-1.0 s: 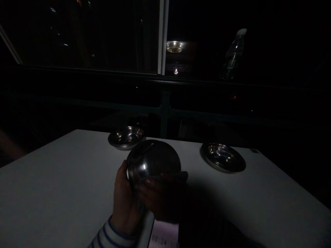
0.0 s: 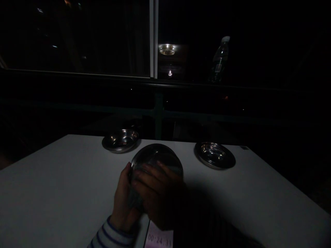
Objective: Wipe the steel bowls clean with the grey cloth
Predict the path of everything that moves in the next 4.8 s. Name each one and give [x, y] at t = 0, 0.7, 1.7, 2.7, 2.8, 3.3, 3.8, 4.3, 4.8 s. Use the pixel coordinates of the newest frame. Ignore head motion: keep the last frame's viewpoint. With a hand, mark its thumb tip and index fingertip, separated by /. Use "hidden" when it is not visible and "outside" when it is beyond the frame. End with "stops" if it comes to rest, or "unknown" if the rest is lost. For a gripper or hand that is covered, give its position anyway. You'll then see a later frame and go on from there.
steel bowl: [157, 177] [161, 176] [180, 171] [172, 177] stops
grey cloth: [153, 178] [207, 174] [218, 173] [215, 178] [215, 179] [195, 174] [197, 156] [194, 158] [203, 162]
right hand: [140, 200]/[131, 181] [213, 167]/[206, 160] [224, 166]/[215, 160] [223, 166]/[215, 162] [221, 168]/[213, 163] [205, 163]/[197, 153] [205, 146]/[201, 144] [213, 151]/[205, 146] [226, 148]/[222, 147]

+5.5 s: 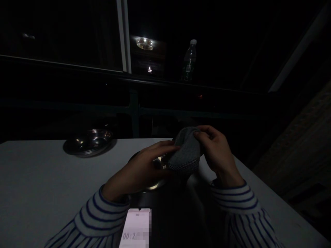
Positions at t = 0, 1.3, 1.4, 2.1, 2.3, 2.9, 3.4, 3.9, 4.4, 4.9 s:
grey cloth: [184, 153] [167, 159] [167, 159] [169, 168] [166, 162] [163, 163] [165, 153] [166, 151] [178, 163] [172, 169]
left hand: [173, 175]/[180, 148] [171, 148]/[170, 144] [169, 148]/[171, 146] [145, 133]/[144, 135] [142, 134]/[140, 133] [133, 132]/[132, 135] [136, 133]/[131, 129] [138, 138]/[138, 138] [157, 167]/[163, 161] [156, 152]/[151, 162]
right hand: [194, 132]/[194, 130] [172, 153]/[166, 154] [171, 152]/[166, 155] [192, 139]/[188, 138] [196, 138]/[193, 133] [193, 139]/[192, 141] [196, 131]/[198, 130] [198, 137]/[194, 137] [194, 138]/[192, 139] [188, 144]/[185, 144]

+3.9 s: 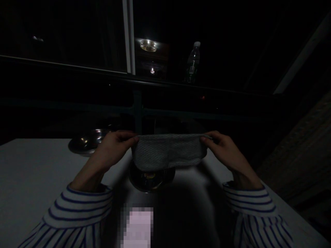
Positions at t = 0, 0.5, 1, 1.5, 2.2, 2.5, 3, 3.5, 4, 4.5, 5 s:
grey cloth: [169, 152] [182, 164] [175, 169] [168, 167] [173, 160] [168, 160] [162, 146] [160, 149] [172, 157] [160, 160] [158, 156]
left hand: [142, 138]/[142, 138] [161, 167]/[166, 162] [159, 152]/[154, 162] [165, 145]/[164, 155] [170, 149]/[172, 141] [165, 149]/[167, 143] [151, 136]/[150, 135] [153, 137]/[151, 132] [166, 149]/[165, 149] [157, 137]/[157, 139] [153, 134]/[151, 134]
right hand: [201, 138]/[198, 138] [198, 139]/[196, 140] [192, 145]/[189, 145] [170, 159]/[165, 159] [171, 146]/[171, 142] [167, 151]/[173, 138] [167, 158]/[175, 131] [163, 162]/[166, 141] [183, 142]/[181, 141] [187, 133]/[183, 131] [176, 144]/[176, 131]

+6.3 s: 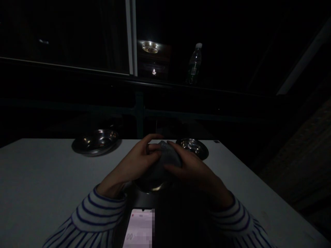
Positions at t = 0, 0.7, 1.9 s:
grey cloth: [165, 162] [173, 163] [184, 158]
left hand: [165, 153]/[165, 139] [161, 157]/[162, 159] [150, 140]/[148, 151]
right hand: [167, 164]/[167, 142] [175, 152]/[174, 153] [185, 146]/[181, 147]

